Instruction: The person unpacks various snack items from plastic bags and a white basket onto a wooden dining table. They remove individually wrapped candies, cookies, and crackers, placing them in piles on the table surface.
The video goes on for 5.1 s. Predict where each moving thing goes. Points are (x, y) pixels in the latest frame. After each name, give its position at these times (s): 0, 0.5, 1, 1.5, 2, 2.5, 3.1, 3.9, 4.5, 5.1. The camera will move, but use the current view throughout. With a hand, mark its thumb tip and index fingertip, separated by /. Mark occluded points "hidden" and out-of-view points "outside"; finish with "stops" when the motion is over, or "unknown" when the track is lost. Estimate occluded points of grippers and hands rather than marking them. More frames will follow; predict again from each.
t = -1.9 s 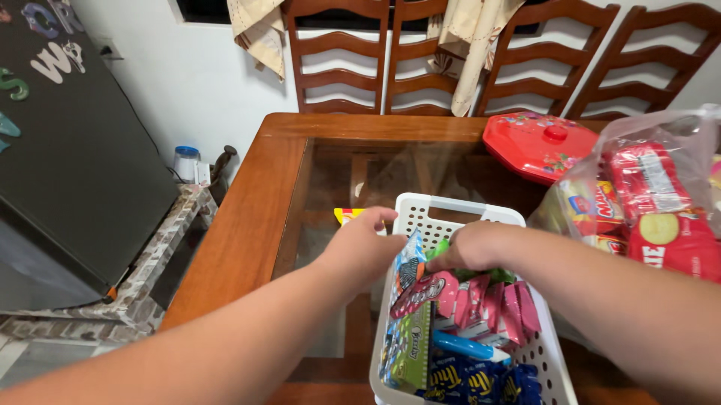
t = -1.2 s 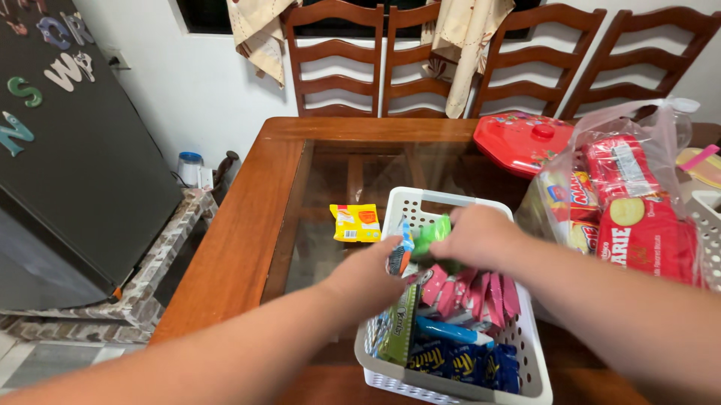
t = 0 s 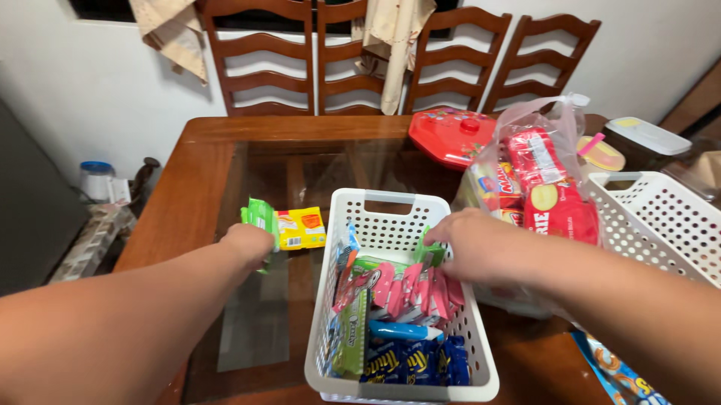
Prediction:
green snack packets: (261, 225) (292, 215) (291, 226) stops
green snack packets: (429, 250) (410, 250) (376, 210) (362, 238) (368, 177) (297, 188) (251, 231) stops
light blue and black snack packets: (347, 247) (347, 247) (343, 222) (340, 242) (356, 250) stops
left hand: (270, 237)/(264, 239) (301, 238)/(275, 216) (353, 234)/(335, 194) (344, 271)/(336, 231) (357, 183)/(332, 182) (313, 167)/(315, 175) (257, 237)/(244, 243) (389, 321)/(363, 280) (412, 334)/(379, 288) (392, 288)/(382, 277)
right hand: (442, 273)/(424, 239) (435, 252)/(405, 237) (387, 221)/(414, 207) (358, 265)/(367, 264) (365, 181)/(364, 191) (318, 195)/(322, 175) (383, 249)/(387, 250) (439, 316)/(407, 269) (469, 332)/(402, 259) (424, 316)/(398, 264)

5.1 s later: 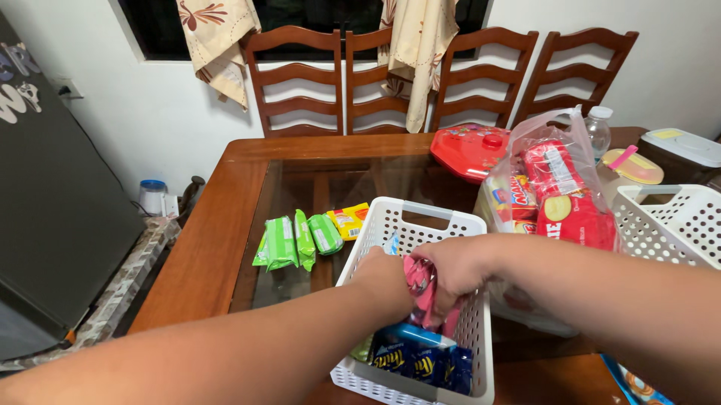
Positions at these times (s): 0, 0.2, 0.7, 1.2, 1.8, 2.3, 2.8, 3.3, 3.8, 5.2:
pink snack packets: (426, 290) (429, 290) (413, 161) (253, 239) (227, 256) (239, 245) (255, 259) (254, 204) stops
lime green snack packet: (362, 349) (362, 349) (362, 349) (362, 349) (362, 349) (362, 349) (362, 349) (345, 307) (392, 215) (277, 246)
light blue and black snack packets: (392, 244) (392, 244) (392, 244) (392, 244) (392, 244) (392, 244) (372, 273) (382, 233) (411, 188) (269, 267)
bright blue snack packet: (419, 336) (419, 336) (419, 336) (419, 336) (419, 336) (419, 336) (419, 336) (419, 336) (419, 336) (404, 278)
left hand: (408, 297)/(400, 287) (401, 276)/(404, 275) (389, 120)/(390, 104) (239, 194)/(243, 194) (241, 254)/(185, 236) (255, 254)/(196, 220) (266, 223)/(215, 207) (354, 297)/(394, 271) (391, 233)/(388, 208) (274, 250)/(272, 255)
right hand: (437, 324)/(415, 274) (440, 303)/(429, 279) (427, 137)/(427, 135) (263, 214)/(259, 215) (235, 220)/(238, 229) (274, 203)/(274, 211) (415, 303)/(413, 266) (401, 249)/(404, 237) (425, 195)/(420, 189) (416, 298)/(414, 269)

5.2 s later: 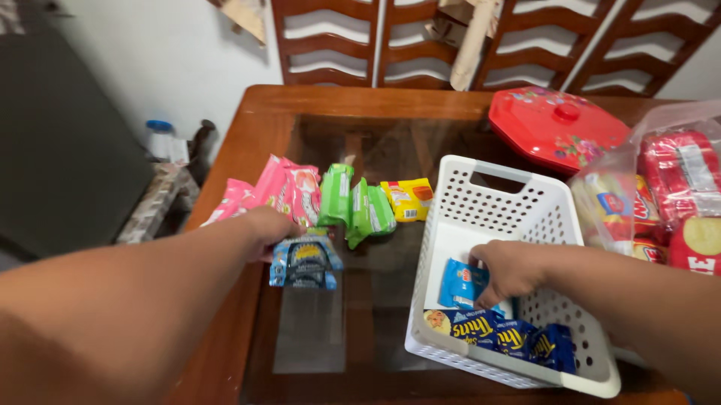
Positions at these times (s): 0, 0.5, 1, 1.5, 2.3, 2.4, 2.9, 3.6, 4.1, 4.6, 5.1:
lime green snack packet: (315, 234) (330, 233) (239, 286) (245, 270) (255, 245) (247, 249) stops
light blue and black snack packets: (305, 262) (311, 261) (214, 322) (271, 249) (247, 279) stops
bright blue snack packet: (470, 286) (488, 283) (382, 250) (326, 267) (310, 241) (306, 242) (322, 252) stops
dark blue Thins cracker packets: (504, 335) (504, 335) (504, 335) (504, 335) (504, 335) (504, 335) (504, 335) (539, 360) (531, 370) (615, 288) (418, 274)
left hand: (305, 228)/(302, 232) (323, 227)/(312, 210) (237, 274)/(230, 285) (269, 221)/(269, 224) (263, 230)/(245, 214) (263, 215)/(243, 213) (335, 226)/(309, 194) outside/(496, 389) outside (510, 264)/(479, 247) (397, 195)/(382, 189)
right hand: (482, 311)/(475, 269) (487, 290)/(484, 266) (373, 210)/(389, 238) (337, 255)/(332, 262) (329, 241)/(330, 242) (323, 247)/(321, 249) (494, 223)/(497, 218) (469, 351)/(491, 362) (473, 349)/(490, 369) (525, 231)/(538, 254) (417, 209)/(404, 217)

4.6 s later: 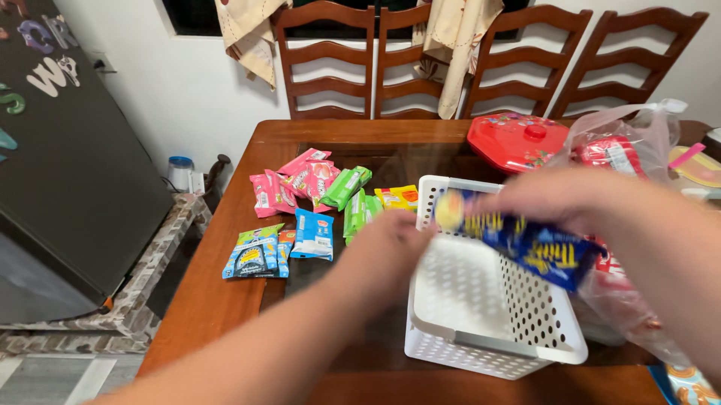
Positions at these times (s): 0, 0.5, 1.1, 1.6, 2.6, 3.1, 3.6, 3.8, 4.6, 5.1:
dark blue Thins cracker packets: (518, 237) (373, 229) (196, 238) (264, 216) (255, 234) stops
white perforated basket: (493, 281) (493, 281) (493, 281) (493, 281) (451, 255) (522, 83) (455, 80) (417, 119) (430, 141) (438, 136)
red Marie biscuit packs: hidden hidden (599, 180) (599, 180) (599, 180) hidden hidden hidden hidden (617, 170)
red Marie biscuit packs: hidden (610, 246) (610, 246) (610, 246) (610, 246) (610, 246) hidden hidden hidden (627, 243)
clear plastic wrapper: hidden hidden hidden hidden (616, 301) (616, 301) hidden hidden hidden (635, 268)
left hand: (444, 225)/(430, 222) (363, 181)/(357, 184) (218, 235)/(198, 197) (281, 217)/(245, 198) (331, 262)/(356, 285) (346, 208)/(385, 230) (297, 270)/(327, 286) (302, 260)/(325, 277) (341, 254)/(358, 272) (444, 233)/(449, 243)
right hand: (465, 210)/(482, 232) (378, 190)/(372, 201) (358, 215)/(350, 226) (374, 231)/(372, 242) (493, 351)/(483, 327) (629, 36)/(593, 42) (486, 37)/(471, 50) (408, 117)/(422, 109) (419, 148)/(433, 120) (578, 276)/(670, 220)

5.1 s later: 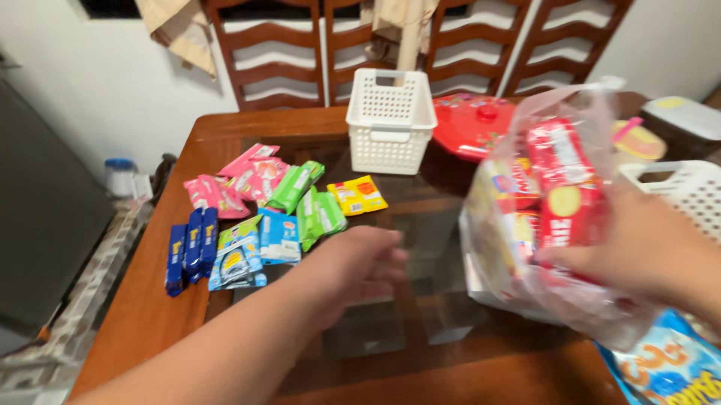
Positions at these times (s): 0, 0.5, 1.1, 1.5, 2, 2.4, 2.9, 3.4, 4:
red Marie biscuit packs: (560, 152) (556, 148) (580, 149) (575, 149) (575, 151) (604, 248) (469, 278) (348, 375) (351, 363)
red Marie biscuit packs: (575, 231) (648, 231) (693, 240) (678, 241) (606, 263) (503, 284) (263, 342) (179, 390) (179, 390)
clear plastic wrapper: (586, 270) outside outside outside outside (680, 374) (376, 365) (270, 397) (283, 385)
translucent plastic grocery bag: (535, 208) (543, 210) (556, 204) (545, 217) (553, 218) stops
left hand: (390, 237)/(398, 246) (542, 269)/(519, 214) (640, 288)/(622, 252) (552, 344)/(553, 327) (639, 281)/(553, 198) (457, 290)/(461, 223) (174, 337)/(225, 302) outside/(259, 337) outside/(287, 314)
right hand: (530, 266)/(611, 201) (603, 203)/(617, 176) (619, 185)/(619, 191) (626, 175)/(624, 193) (598, 172)/(583, 199) (608, 160)/(587, 175) (483, 189)/(480, 223) (419, 361)/(383, 321) (414, 376)/(401, 320)

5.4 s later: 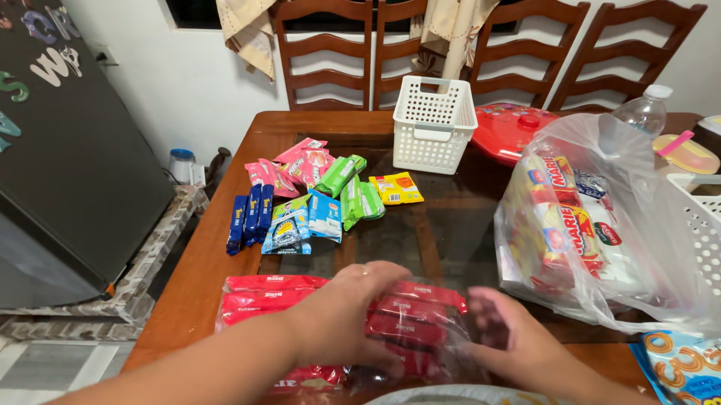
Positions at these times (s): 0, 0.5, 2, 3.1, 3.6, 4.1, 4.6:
red Marie biscuit packs: (415, 328) (398, 327) (437, 215) stops
red Marie biscuit packs: (276, 315) (276, 315) (250, 340) (359, 259) (386, 287) (375, 297) (375, 297)
clear plastic wrapper: (360, 328) (357, 325) (335, 294) (360, 253) (362, 111) (321, 169) (415, 213)
left hand: (393, 376)/(405, 280) (380, 376)/(353, 275) outside/(176, 310) (313, 221)/(325, 226) outside (263, 144)/(276, 129) (413, 149)/(434, 163)
right hand: (468, 353)/(471, 296) (420, 351)/(420, 275) (412, 292)/(394, 286) (433, 286)/(401, 257) (445, 296)/(422, 284) (520, 177)/(449, 204) (421, 241)/(424, 193)

